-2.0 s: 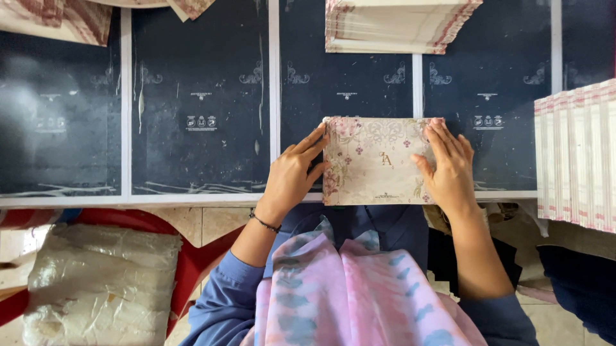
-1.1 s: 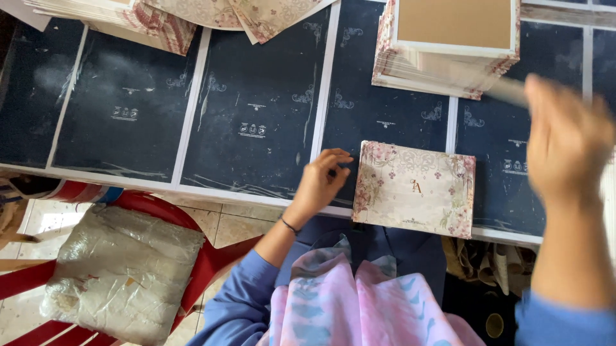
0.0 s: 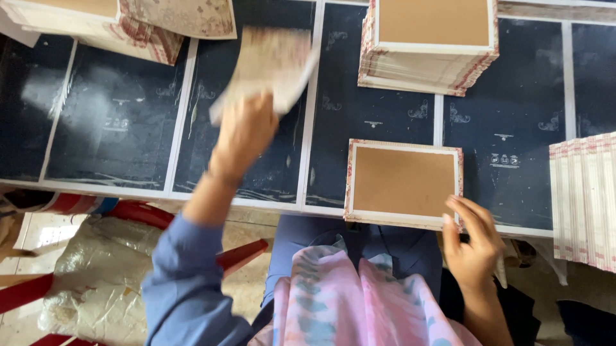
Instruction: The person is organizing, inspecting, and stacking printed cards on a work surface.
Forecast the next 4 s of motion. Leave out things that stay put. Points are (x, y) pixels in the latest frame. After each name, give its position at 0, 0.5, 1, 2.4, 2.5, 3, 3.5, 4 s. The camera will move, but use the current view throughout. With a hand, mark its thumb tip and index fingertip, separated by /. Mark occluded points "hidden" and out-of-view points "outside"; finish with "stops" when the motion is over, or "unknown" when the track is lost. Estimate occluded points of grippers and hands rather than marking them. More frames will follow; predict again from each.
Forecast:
floral monogram sheet: (269, 67) (259, 125) (241, 157) (417, 184) (417, 184) (418, 182) (418, 183) (413, 184)
floral monogram sheet with white back: (300, 82) (289, 160) (274, 143) stops
left hand: (268, 110)/(266, 109) (252, 147)/(253, 142) (194, 160)/(189, 155) (349, 203)/(347, 201) (349, 202)/(346, 203) (354, 201)/(345, 199) (350, 200)/(343, 200) (351, 202)/(342, 191)
right hand: (447, 213)/(447, 202) (307, 191)/(303, 184) (317, 192)/(331, 169) (464, 214)/(473, 215) (464, 213)/(473, 215) (451, 209)/(464, 207) (450, 209)/(461, 209) (450, 210)/(457, 206)

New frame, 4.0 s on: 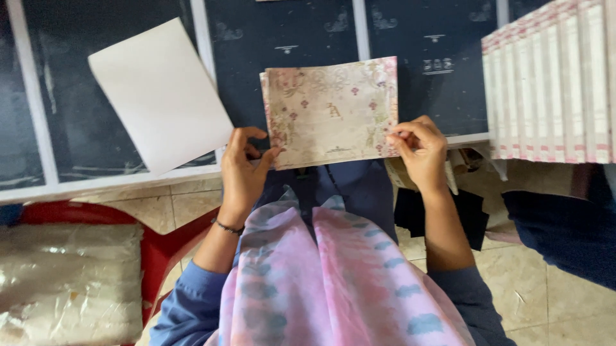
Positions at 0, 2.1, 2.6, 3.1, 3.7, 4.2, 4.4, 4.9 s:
floral monogram sheet: (333, 112) (322, 121) (322, 121) hidden hidden hidden hidden hidden
floral monogram sheet with white back: (161, 96) (161, 96) (162, 90) (121, 108) (300, 98) (344, 107) stops
brown board with white border: hidden hidden (345, 78) (325, 115) (325, 115) hidden hidden hidden
left hand: (278, 148)/(265, 138) (115, 167)/(115, 157) (135, 151)/(132, 134) (25, 85)/(19, 92) (186, 125)/(153, 55) (274, 145)/(269, 145) (276, 143)/(270, 142) (280, 145)/(270, 143)

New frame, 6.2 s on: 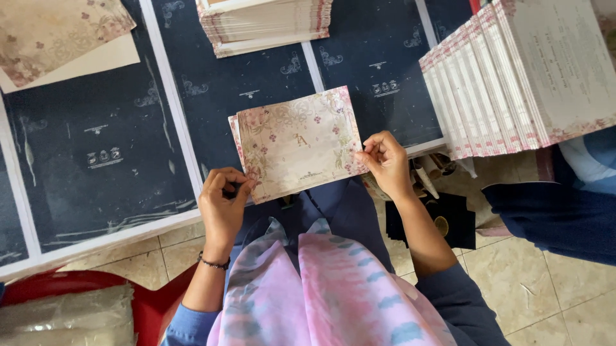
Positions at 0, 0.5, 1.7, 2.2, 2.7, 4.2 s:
brown board with white border: hidden hidden outside outside outside (312, 144)
left hand: (253, 180)/(243, 179) (254, 178)/(246, 161) (242, 152)/(237, 128) (188, 168)/(192, 160) (189, 169)/(197, 162) (251, 153)/(237, 122)
right hand: (356, 151)/(364, 144) (357, 152)/(358, 141) (320, 138)/(334, 95) (308, 39)/(311, 3) outside (362, 135)/(366, 113)

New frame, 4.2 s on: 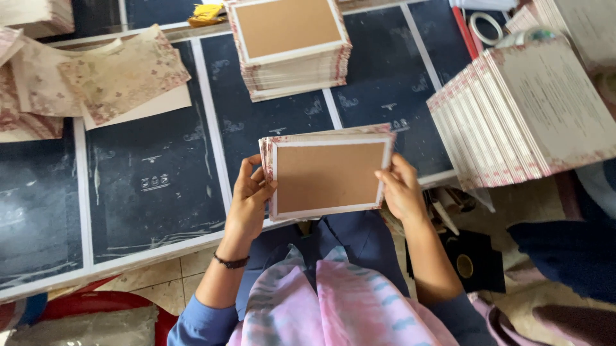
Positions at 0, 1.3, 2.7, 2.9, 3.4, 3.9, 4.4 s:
stack of floral-covered cards: (327, 136) (325, 151) (323, 213) stops
floral monogram sheet: (43, 82) (43, 82) (47, 75) (49, 75) (141, 163) (145, 180) outside
floral monogram sheet with white back: hidden hidden hidden hidden hidden (207, 191) (167, 189)
pair of floral sheets, back to back: hidden outside outside outside (26, 205) stops
left hand: (277, 183)/(267, 157) (271, 187)/(264, 166) (37, 81)/(18, 54) (33, 71)/(21, 51) (131, 190)/(107, 185) (199, 196)/(195, 194) outside
right hand: (376, 170)/(378, 151) (363, 176)/(369, 173) (427, 196)/(426, 181) (441, 199)/(437, 187) (398, 195)/(393, 177) (225, 214)/(215, 205) (219, 208)/(222, 203)

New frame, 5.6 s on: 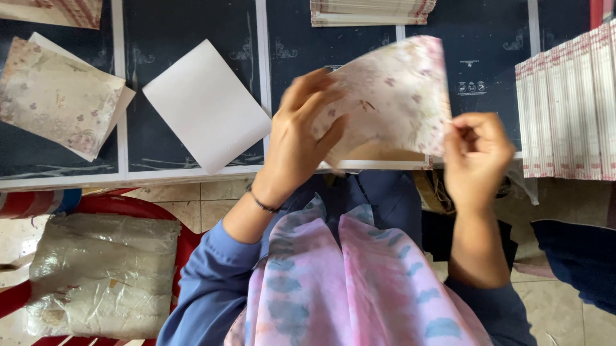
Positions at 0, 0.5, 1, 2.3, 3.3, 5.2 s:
floral monogram sheet: (385, 101) (384, 119) (379, 122) (372, 125) stops
left hand: (346, 117)/(344, 95) (317, 144)/(311, 148) (316, 145)/(312, 149) (316, 150)/(308, 150) (314, 123)/(315, 102) (305, 125)/(311, 121)
right hand: (450, 124)/(452, 127) (447, 146)/(451, 146) (437, 146)/(446, 144) (420, 157)/(429, 147) (423, 159)/(425, 145) outside

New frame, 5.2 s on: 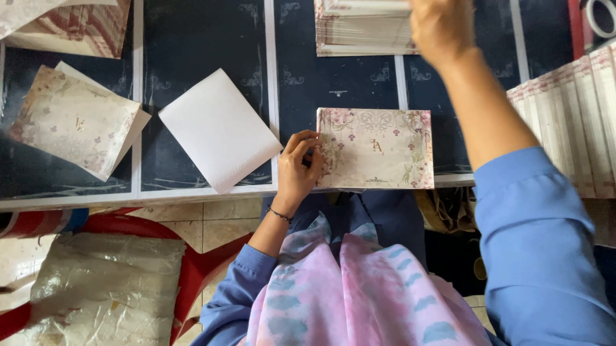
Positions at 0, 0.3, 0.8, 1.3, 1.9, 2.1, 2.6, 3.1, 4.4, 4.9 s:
floral monogram sheet with white back: (220, 131) (220, 131) (220, 131) (224, 128) (213, 122) (274, 154) (382, 127) (382, 143) (373, 146) (371, 147)
brown board with white border: hidden (385, 12) (393, 145) (373, 148) (373, 152) (373, 152) (373, 152) hidden hidden hidden
left hand: (316, 148)/(321, 144) (318, 149)/(322, 143) (314, 148)/(321, 143) (204, 170)/(211, 162) (184, 102)/(177, 109) (249, 106)/(241, 111) (261, 113)/(268, 105) (319, 169)/(315, 172) stops
right hand: (423, 8)/(420, 11) (406, 32)/(400, 20) (408, 170)/(402, 170) (372, 188)/(375, 176) (399, 173)/(397, 163) (391, 161)/(399, 146) (441, 165)/(454, 168) (440, 178)/(445, 181) (422, 179)/(430, 175) (422, 181)/(428, 176)

